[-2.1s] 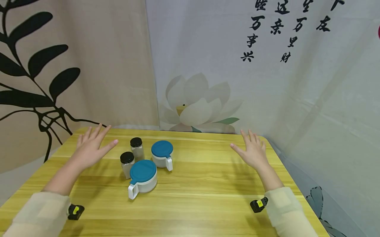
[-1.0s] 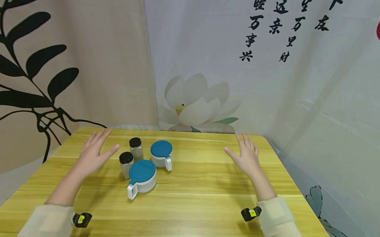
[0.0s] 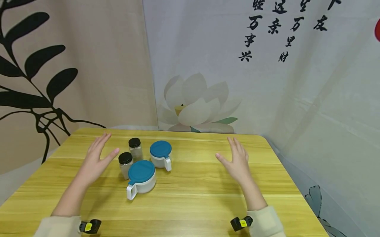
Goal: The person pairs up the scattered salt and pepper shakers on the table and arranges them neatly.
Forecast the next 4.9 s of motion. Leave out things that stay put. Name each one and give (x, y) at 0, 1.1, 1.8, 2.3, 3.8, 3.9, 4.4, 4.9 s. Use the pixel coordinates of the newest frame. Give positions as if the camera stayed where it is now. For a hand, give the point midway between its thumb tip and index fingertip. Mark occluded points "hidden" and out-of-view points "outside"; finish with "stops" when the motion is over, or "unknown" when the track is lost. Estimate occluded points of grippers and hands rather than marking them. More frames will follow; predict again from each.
left hand: (110, 141) (105, 144) (105, 147) (108, 149) (116, 151) (116, 151) stops
right hand: (219, 145) (204, 148) (196, 152) (191, 153) (166, 155) (164, 156) (155, 159) unknown

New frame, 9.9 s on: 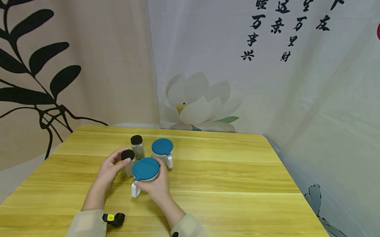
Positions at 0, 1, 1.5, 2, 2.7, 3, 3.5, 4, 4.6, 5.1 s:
glass shaker with black cap: (129, 163) (129, 160) (129, 159) (130, 159) (133, 159) (135, 159) (138, 159) (143, 160) (149, 162) (154, 163)
white seasoning pot with blue lid: (147, 173) (151, 172) (152, 171) (154, 171) (160, 169) (162, 170) (165, 170) (170, 170) (175, 170) (181, 170)
left hand: (126, 154) (126, 152) (126, 151) (126, 151) (130, 150) (132, 150) (135, 151) (140, 152) (147, 154) (152, 156)

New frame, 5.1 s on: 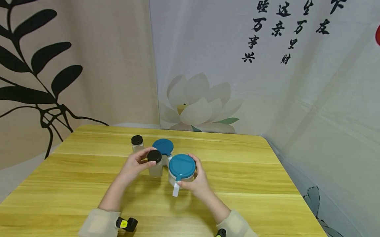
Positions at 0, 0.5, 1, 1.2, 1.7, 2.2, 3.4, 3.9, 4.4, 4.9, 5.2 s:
glass shaker with black cap: (155, 163) (159, 165) (163, 167) (165, 167) (169, 169) (172, 170) (186, 175) (190, 175) (194, 176) (197, 176) (199, 177)
white seasoning pot with blue lid: (182, 170) (188, 170) (191, 172) (194, 171) (200, 171) (206, 173) (219, 173) (223, 173) (227, 174) (229, 174) (232, 175)
left hand: (153, 156) (157, 157) (162, 159) (163, 160) (167, 161) (171, 163) (185, 167) (189, 167) (194, 168) (197, 168) (198, 169)
right hand: (179, 166) (185, 165) (189, 166) (191, 167) (198, 168) (204, 168) (219, 169) (223, 169) (226, 169) (229, 170) (231, 171)

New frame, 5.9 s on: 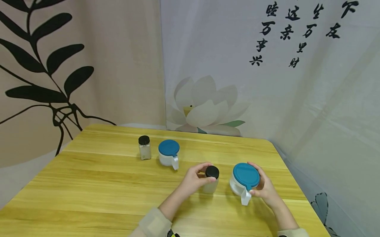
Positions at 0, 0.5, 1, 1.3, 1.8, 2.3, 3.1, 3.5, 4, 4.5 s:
glass shaker with black cap: (211, 179) (214, 180) (217, 180) (221, 182) (221, 182) (224, 183) (228, 184) stops
white seasoning pot with blue lid: (245, 180) (247, 181) (250, 182) (250, 183) (252, 185) stops
left hand: (211, 171) (215, 171) (218, 173) (221, 174) (222, 174) (225, 175) (229, 176) stops
right hand: (244, 175) (247, 176) (250, 175) (250, 177) (251, 179) stops

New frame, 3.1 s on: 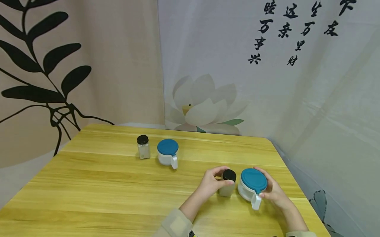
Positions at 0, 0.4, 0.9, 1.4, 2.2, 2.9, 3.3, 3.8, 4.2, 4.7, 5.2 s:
left hand: (228, 175) (228, 175) (228, 175) (228, 176) (228, 175) (228, 175) (228, 175) (227, 173) (224, 170) (220, 168) (217, 167)
right hand: (252, 178) (252, 179) (252, 179) (252, 179) (252, 179) (253, 179) (253, 178) (254, 176) (256, 175) (257, 173) (258, 172)

